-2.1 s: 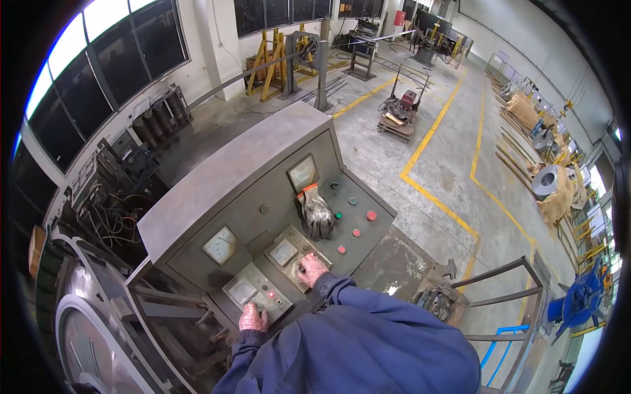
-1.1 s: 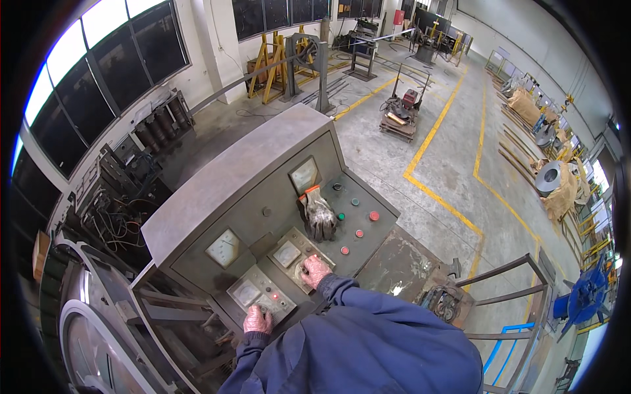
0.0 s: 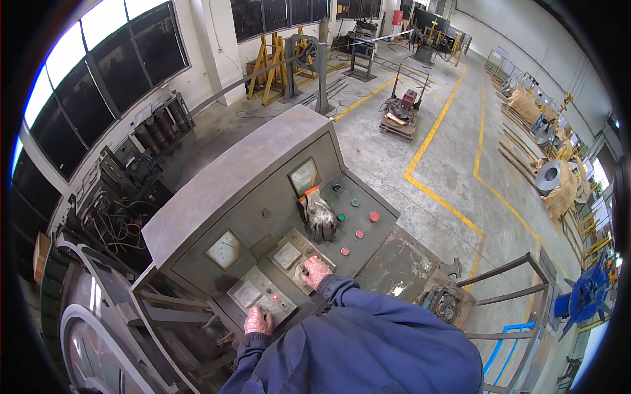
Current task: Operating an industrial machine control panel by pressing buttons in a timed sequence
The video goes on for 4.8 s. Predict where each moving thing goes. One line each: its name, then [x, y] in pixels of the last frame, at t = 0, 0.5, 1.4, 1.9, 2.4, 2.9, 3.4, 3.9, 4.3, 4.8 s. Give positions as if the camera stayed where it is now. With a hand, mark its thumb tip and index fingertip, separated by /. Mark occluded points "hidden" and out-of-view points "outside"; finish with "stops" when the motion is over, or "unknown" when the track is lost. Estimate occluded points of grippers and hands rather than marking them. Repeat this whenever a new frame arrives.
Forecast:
black rotary control knob: [306, 273] [306, 273] [305, 273] [305, 274] [305, 274] [306, 273] [313, 268] [319, 260] [314, 263] [313, 264]
right hand: [303, 275]/[304, 267] [302, 275]/[304, 267] [304, 276]/[301, 267] [304, 276]/[301, 267] [303, 276]/[301, 268] [304, 275]/[302, 267] [312, 271]/[309, 265] [316, 265]/[315, 257] [311, 267]/[310, 260] [309, 268]/[308, 260]

